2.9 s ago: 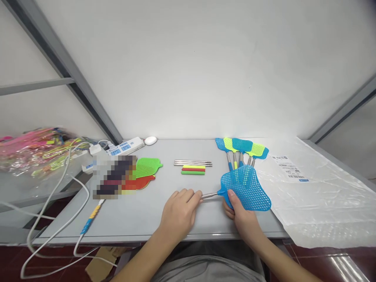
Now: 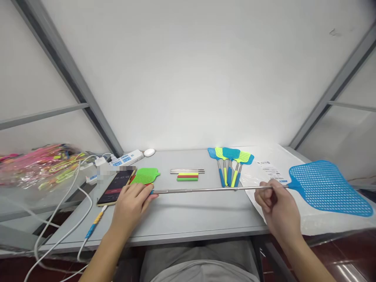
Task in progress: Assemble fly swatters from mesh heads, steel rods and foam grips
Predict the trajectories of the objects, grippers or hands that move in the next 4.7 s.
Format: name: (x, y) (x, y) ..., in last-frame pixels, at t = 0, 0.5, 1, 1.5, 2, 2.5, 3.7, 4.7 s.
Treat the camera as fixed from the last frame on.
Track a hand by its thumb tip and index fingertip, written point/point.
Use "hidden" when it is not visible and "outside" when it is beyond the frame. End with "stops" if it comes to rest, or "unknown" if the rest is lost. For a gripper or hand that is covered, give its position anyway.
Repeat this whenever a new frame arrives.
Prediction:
blue telescopic fly swatter: (241, 189) (247, 215) (246, 200) (248, 194) (257, 214) (252, 215) (288, 212) (262, 203)
left hand: (154, 194)/(153, 190) (224, 206)/(212, 212) (193, 186)/(185, 197) (171, 180)/(163, 198) (167, 181)/(160, 195) (119, 187)/(129, 187) (170, 184)/(165, 201) (144, 204)/(157, 208)
right hand: (268, 182)/(271, 199) (230, 200)/(237, 224) (255, 191)/(263, 215) (299, 182)/(306, 210) (238, 194)/(250, 218) (310, 202)/(325, 239) (263, 189)/(276, 214) (235, 193)/(243, 213)

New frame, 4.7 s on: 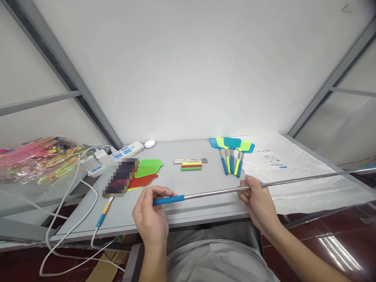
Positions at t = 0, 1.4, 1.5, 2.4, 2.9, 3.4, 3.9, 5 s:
blue telescopic fly swatter: (270, 185) (263, 177) (263, 176) (253, 175) (248, 182) (252, 190) (234, 186) (207, 182)
left hand: (154, 191)/(167, 194) (139, 187)/(143, 191) (138, 188)/(143, 193) (141, 188)/(146, 191) (139, 186)/(142, 190) (175, 190)/(178, 194) (166, 188)/(169, 192) (164, 186)/(168, 191)
right hand: (242, 178)/(249, 195) (237, 170)/(248, 188) (238, 168)/(248, 186) (243, 166)/(256, 186) (237, 171)/(248, 190) (218, 184)/(232, 202) (246, 169)/(248, 193) (242, 173)/(235, 173)

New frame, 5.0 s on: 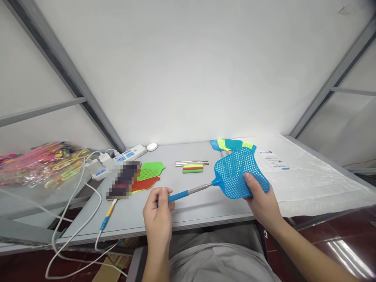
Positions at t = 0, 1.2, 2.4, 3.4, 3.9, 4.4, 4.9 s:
blue telescopic fly swatter: (209, 185) (225, 146) (233, 152) stops
left hand: (166, 189)/(170, 195) (224, 153)/(221, 153) (236, 162)/(234, 157) (228, 166)/(229, 157) (231, 165)/(232, 157) (190, 183)/(192, 180) (185, 176)/(186, 177)
right hand: (243, 176)/(236, 175) (233, 183)/(236, 168) unknown

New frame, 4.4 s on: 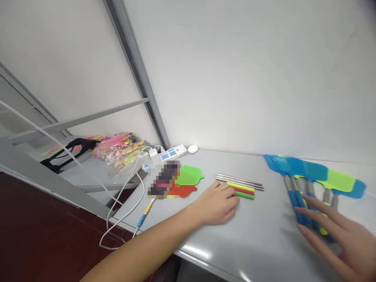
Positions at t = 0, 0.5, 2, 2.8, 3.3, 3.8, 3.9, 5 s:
green foam grip: (241, 194) (238, 190) (252, 213) (273, 241) (249, 216) (246, 224) (248, 224) (278, 236)
steel rod: (239, 179) (237, 177) (295, 244) (302, 260) (276, 233) (267, 236) (269, 237) (316, 230)
left hand: (236, 207)/(238, 203) (230, 194)/(230, 196) (245, 209)/(247, 211) (276, 249)/(264, 242) (219, 178)/(230, 183) (233, 172)/(248, 191) (236, 173)/(253, 195) (290, 249)/(272, 238)
right hand: (302, 231)/(295, 212) (238, 174)/(240, 178) (310, 260)/(317, 276) (300, 264)/outside (281, 240)/(279, 246) (271, 241)/(280, 257) (272, 241)/(281, 258) (343, 218)/(325, 221)

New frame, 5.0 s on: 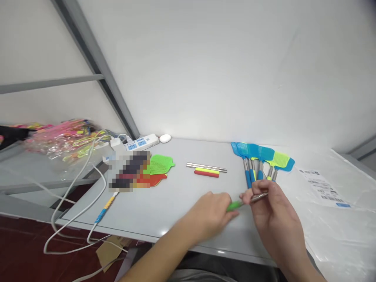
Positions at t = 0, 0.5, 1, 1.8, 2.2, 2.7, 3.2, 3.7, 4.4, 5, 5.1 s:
green foam grip: (229, 208) (223, 207) hidden hidden hidden (232, 209) (219, 214) (216, 204) (211, 202) (189, 205) (169, 209)
steel rod: (254, 198) (233, 185) hidden hidden (225, 184) (220, 190) (196, 187) (194, 187) (189, 183) (172, 179) (155, 177)
left hand: (239, 216)/(228, 211) (229, 216)/(226, 213) (224, 223)/(229, 217) (222, 218)/(227, 215) (224, 225)/(230, 214) (215, 204)/(213, 213) (187, 174)/(194, 184) (181, 172)/(188, 178) (180, 170)/(186, 177) (168, 179)/(179, 183) (151, 178)/(165, 182)
right hand: (270, 186)/(260, 190) (234, 171)/(224, 190) (217, 190)/(213, 206) (225, 190)/(219, 204) (224, 191)/(220, 178) (225, 207)/(221, 205) (215, 219)/(233, 236) (220, 213)/(225, 228) (218, 211)/(227, 225) (194, 222)/(203, 231) (182, 231)/(187, 229)

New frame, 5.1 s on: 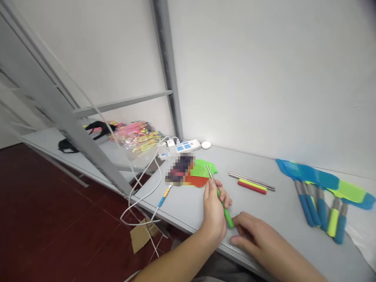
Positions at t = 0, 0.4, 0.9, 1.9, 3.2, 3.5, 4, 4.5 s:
green foam grip: (225, 209) (196, 208) (194, 209) hidden hidden (238, 214) (236, 207) (247, 202)
steel rod: (211, 177) (185, 181) (187, 181) (270, 218) (278, 228) (275, 224) (270, 218) (285, 216)
green mesh swatter head: (203, 168) (203, 170) (203, 170) (330, 237) (335, 242) (331, 241) (323, 236) (339, 238)
left hand: (210, 177)/(219, 184) (183, 178)/(192, 185) (187, 179)/(194, 187) (264, 227)/(273, 221) (253, 222)/(273, 220) (251, 217)/(271, 217) (258, 215)/(262, 209) (276, 211)/(276, 211)
right hand: (233, 234)/(237, 234) (205, 176)/(207, 161) (201, 165)/(204, 156) (339, 248)/(339, 267) (336, 250)/outside (332, 250)/outside (327, 247)/(338, 277) (340, 245)/(352, 276)

